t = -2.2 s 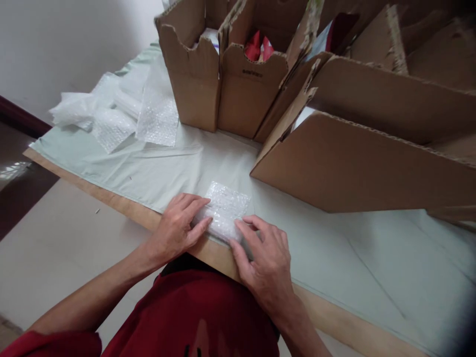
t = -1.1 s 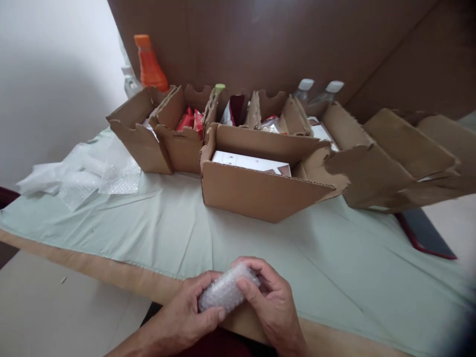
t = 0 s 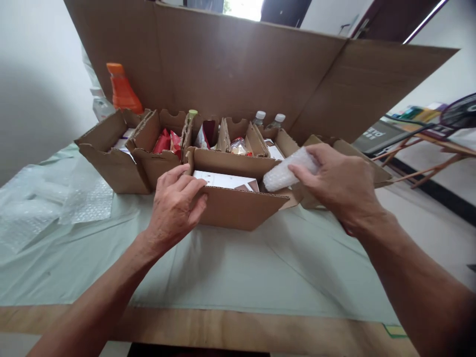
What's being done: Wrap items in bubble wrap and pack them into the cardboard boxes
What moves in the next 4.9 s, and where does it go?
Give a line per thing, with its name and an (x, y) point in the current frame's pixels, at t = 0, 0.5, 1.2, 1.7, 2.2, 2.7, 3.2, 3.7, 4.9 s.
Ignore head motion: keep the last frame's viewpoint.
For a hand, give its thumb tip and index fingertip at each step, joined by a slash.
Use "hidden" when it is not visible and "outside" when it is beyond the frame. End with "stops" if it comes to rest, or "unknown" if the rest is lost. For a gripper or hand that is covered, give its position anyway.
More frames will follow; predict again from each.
bubble wrap roll: (290, 171) (268, 181) (269, 190) (269, 190) (241, 197) (265, 230) (265, 225) (266, 228) (288, 244)
open cardboard box holding a white carton: (234, 192) (234, 192) (234, 192) (230, 193) (171, 196) (209, 223) (216, 226) (215, 229) (233, 269)
left hand: (202, 193)/(206, 188) (201, 192)/(206, 187) (195, 201)/(190, 169) (213, 204)/(196, 182) (149, 228)/(128, 204) (177, 265)/(150, 226) (184, 276)/(175, 251) (187, 277)/(178, 255) unknown
right hand: (290, 163)/(296, 155) (275, 183)/(268, 181) (316, 184)/(307, 189) (257, 212)/(266, 187) (235, 232)/(244, 192) (258, 257)/(260, 220) (254, 261)/(256, 238) (249, 265)/(252, 243) (279, 280)/(278, 258)

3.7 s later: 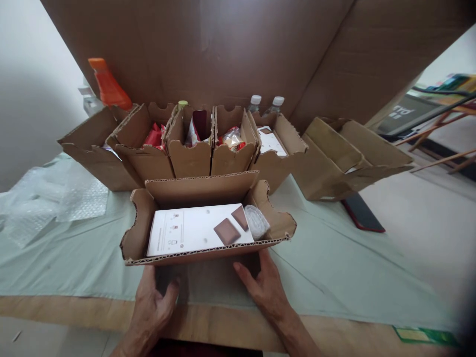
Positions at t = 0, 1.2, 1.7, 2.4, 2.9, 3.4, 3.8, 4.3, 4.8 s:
bubble wrap roll: (257, 222) (281, 239) (294, 278) (313, 272) (405, 301) (388, 279) (393, 280) (374, 252) (335, 201)
open cardboard box holding a white carton: (205, 224) (228, 268) (234, 257) (263, 263) (383, 276) (389, 246) (380, 237) (367, 213) (337, 174)
right hand: (238, 260)/(243, 238) (267, 277)/(270, 254) (286, 325)/(292, 286) (291, 302)/(280, 265) (354, 322)/(367, 300) (342, 282)/(353, 257) (338, 280)/(349, 265) (330, 259)/(343, 247) (313, 214)/(324, 212)

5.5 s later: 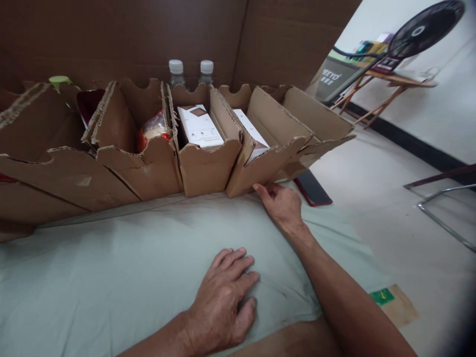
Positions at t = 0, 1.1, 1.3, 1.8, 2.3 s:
open cardboard box holding a white carton: (262, 147) (213, 145) stops
open cardboard box holding a white carton: (205, 142) (205, 142) (205, 142) (223, 214) (296, 283)
left hand: (248, 305)/(261, 280) (250, 308)/(257, 284) outside/(268, 339) outside (189, 318)/(180, 244)
right hand: (253, 182)/(264, 199) (244, 205)/(243, 203) (203, 174)/(209, 138) (234, 306)/(232, 290) outside/(326, 318)

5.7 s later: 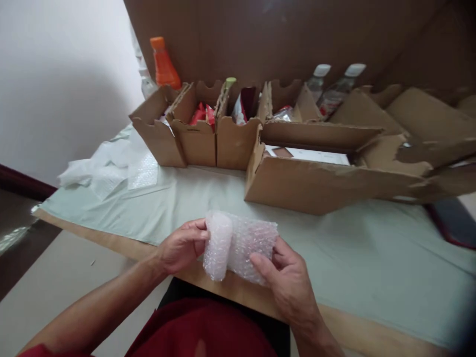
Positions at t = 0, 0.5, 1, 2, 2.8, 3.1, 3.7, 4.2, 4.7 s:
bubble wrap strip: (238, 246) (256, 243) (295, 248) (253, 241) (257, 243) (239, 245) (204, 227) (208, 215) (211, 213)
left hand: (208, 231)/(218, 229) (258, 259)/(271, 230) (198, 225)/(195, 225) (223, 251)/(231, 225) (208, 218)/(209, 218) (186, 234)/(196, 222) (179, 268)/(193, 245) (189, 256)/(192, 240) (191, 243)/(193, 225)
right hand: (251, 252)/(247, 232) (267, 252)/(260, 268) (399, 260)/(395, 247) (253, 249)/(261, 222) (319, 249)/(319, 248) (314, 243)/(309, 235) (241, 225)/(226, 208) (216, 251)/(210, 250) (224, 247)/(223, 233)

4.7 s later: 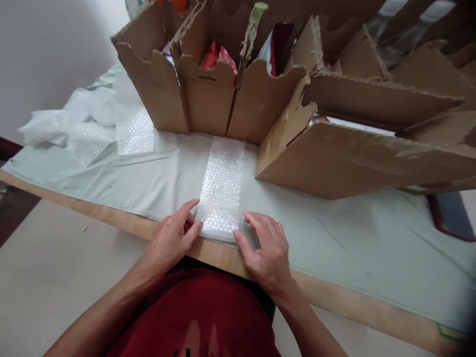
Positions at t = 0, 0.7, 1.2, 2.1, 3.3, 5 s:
bubble wrap strip: (222, 190) (224, 193) (223, 190) (226, 207) (231, 224) (428, 151)
left hand: (198, 221)/(200, 202) (198, 232)/(209, 224) (203, 219)/(206, 207) (206, 218)/(214, 208) (236, 226)/(233, 206) (256, 223)/(269, 220)
right hand: (237, 228)/(238, 214) (227, 230)/(218, 232) (228, 233)/(221, 226) (234, 232)/(231, 222) (245, 237)/(246, 218) (432, 153)/(422, 161)

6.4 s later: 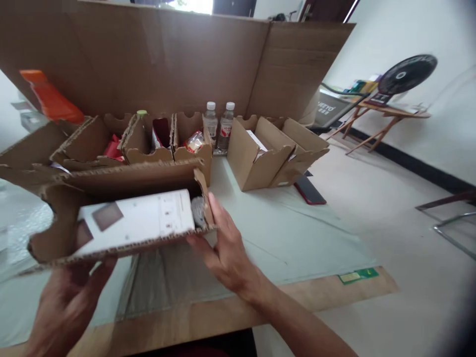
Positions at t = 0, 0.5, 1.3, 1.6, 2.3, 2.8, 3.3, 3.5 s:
open cardboard box holding a white carton: (126, 216) (100, 230) (234, 213) (252, 210) (257, 198) (252, 190) (250, 186) (240, 171)
bubble wrap strip: (199, 211) (185, 223) (271, 221) (279, 230) (269, 225) (261, 215) (250, 209) hidden
left hand: (116, 246)/(117, 232) (98, 265)/(84, 241) (193, 237)/(186, 213) (209, 225)/(195, 197) (226, 261)/(226, 220) (225, 258)/(224, 217) (224, 258)/(222, 216) (224, 259)/(226, 222)
right hand: (190, 237)/(210, 190) (180, 259)/(198, 212) (258, 253)/(279, 226) (272, 257)/(295, 232) (260, 239)/(261, 236) (255, 232)/(259, 231) (254, 224)/(258, 228) (249, 205)/(255, 214)

